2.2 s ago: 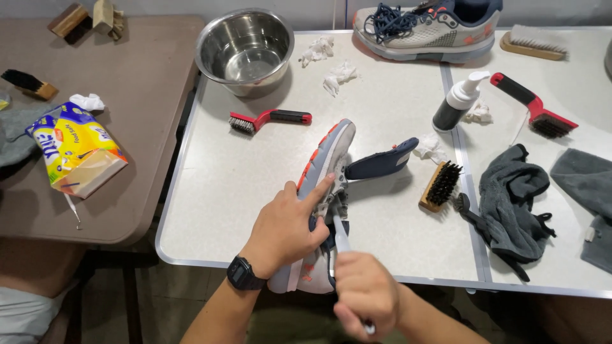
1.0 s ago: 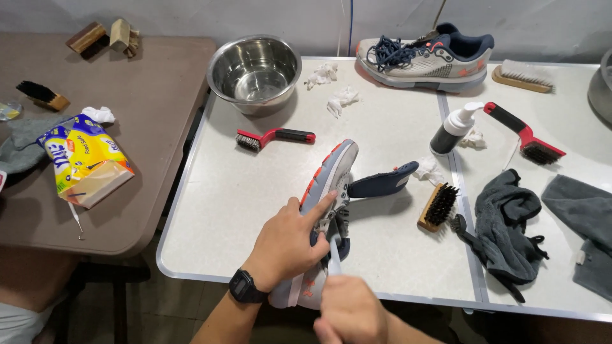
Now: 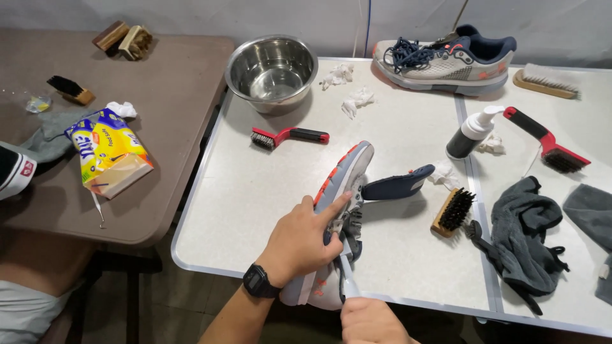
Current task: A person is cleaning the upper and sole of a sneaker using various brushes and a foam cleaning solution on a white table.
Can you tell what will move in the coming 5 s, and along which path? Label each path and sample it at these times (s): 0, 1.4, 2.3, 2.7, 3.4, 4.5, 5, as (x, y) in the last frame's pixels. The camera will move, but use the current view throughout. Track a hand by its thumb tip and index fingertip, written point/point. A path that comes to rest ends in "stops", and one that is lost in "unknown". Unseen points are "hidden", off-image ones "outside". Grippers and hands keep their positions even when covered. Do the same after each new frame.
long-handled light grey brush: (352, 288) (351, 294) (366, 269) (378, 266) (407, 257) (415, 259) (426, 263)
left hand: (335, 236)/(351, 193) (335, 234)/(349, 193) (336, 233)/(350, 192) (336, 235)/(350, 193) (328, 232)/(350, 193) (323, 228)/(347, 191) (322, 228)/(346, 190)
right hand: (350, 332)/(365, 342) outside (358, 315)/(375, 323) (365, 288)/(366, 268) (439, 293)/(412, 254) (450, 290)/(418, 256) (464, 305)/(431, 261)

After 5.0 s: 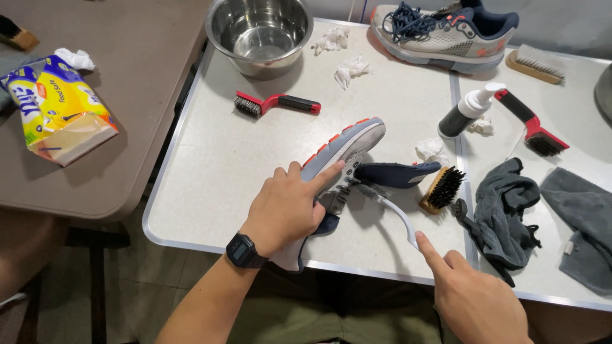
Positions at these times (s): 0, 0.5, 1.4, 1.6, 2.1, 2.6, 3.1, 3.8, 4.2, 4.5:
long-handled light grey brush: (415, 239) (387, 220) (417, 225) (400, 218) (419, 233) (389, 212) (385, 206) (383, 202) (402, 221) (386, 207)
right hand: (449, 279)/(420, 237) (421, 252)/(392, 217) (435, 251)/(420, 217) (416, 244)/(402, 211) (450, 266)/(425, 229) (403, 237)/(387, 206) (420, 235)/(385, 206) (425, 229)/(384, 202) (416, 235)/(396, 208) (418, 237)/(386, 207)

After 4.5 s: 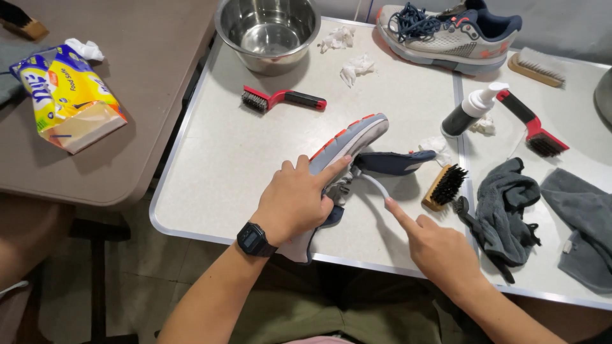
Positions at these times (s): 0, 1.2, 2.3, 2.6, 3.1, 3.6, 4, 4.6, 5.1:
long-handled light grey brush: (389, 204) (420, 244) (395, 219) (387, 200) (391, 206) (393, 211) (396, 214) (389, 201) (380, 208)
right hand: (420, 233)/(389, 203) (462, 281)/(421, 242) (431, 255)/(397, 216) (425, 230)/(387, 199) (424, 243)/(392, 206) (424, 248)/(394, 209) (432, 249)/(396, 211) (423, 228)/(381, 195) (421, 235)/(374, 205)

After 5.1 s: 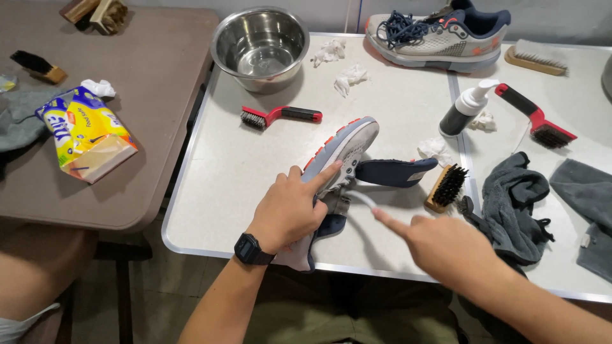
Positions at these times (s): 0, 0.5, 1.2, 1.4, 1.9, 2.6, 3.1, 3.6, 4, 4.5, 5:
long-handled light grey brush: (379, 212) (391, 187) (380, 209) (375, 229) (378, 238) (315, 255) (324, 230) (314, 264) (326, 247) (325, 239) (335, 221)
right hand: (421, 237)/(373, 210) (419, 203)/(393, 187) (412, 230)/(382, 213) (403, 246)/(367, 224) (382, 260)/(364, 250) (304, 327)/(296, 319) (304, 306)/(303, 293) (303, 297)/(306, 295) (306, 311)/(325, 308) (301, 307)/(321, 299) (317, 300)/(332, 294)

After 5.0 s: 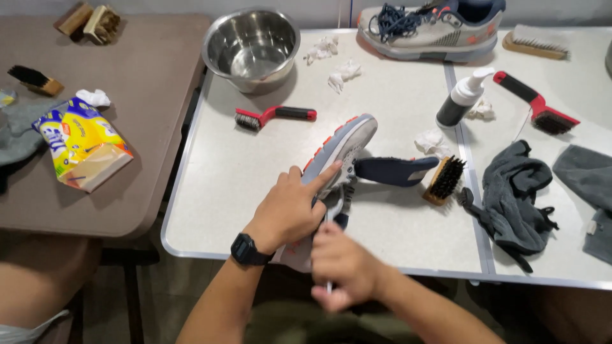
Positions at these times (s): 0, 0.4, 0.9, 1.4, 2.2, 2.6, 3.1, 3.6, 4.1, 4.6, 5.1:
long-handled light grey brush: (327, 226) (329, 226) (323, 263) (331, 226) (329, 247) (328, 238) (332, 226) (324, 252) (327, 251) (329, 220) (325, 254)
right hand: (310, 307)/(326, 300) (314, 306)/(327, 299) (314, 324)/(339, 319) (320, 301)/(336, 294) (319, 313)/(336, 311) (326, 320)/(335, 312) (318, 304)/(337, 296) (311, 320)/(332, 313) (322, 306)/(344, 309) (317, 287)/(333, 284) (322, 323)/(333, 322)

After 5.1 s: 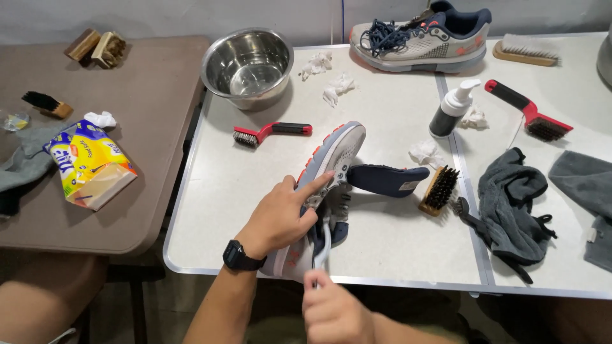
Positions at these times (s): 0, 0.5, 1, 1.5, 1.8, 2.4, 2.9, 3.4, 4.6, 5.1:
long-handled light grey brush: (319, 264) (319, 272) (320, 239) (322, 220) (321, 221) (395, 266) (437, 238) (432, 244) stops
crumpled dark grey cloth: (513, 204) (513, 204) (513, 204) (513, 204) (513, 204) (513, 204) (513, 204) (505, 199) (335, 235) (345, 250)
right hand: (312, 332)/(325, 331) (310, 306)/(313, 299) (309, 301)/(316, 305) (305, 280)/(318, 283) (304, 288)/(316, 291) (416, 333)/outside (480, 271)/(485, 266) (490, 198)/(519, 164) (326, 191)/(337, 185) (338, 227)/(329, 223)

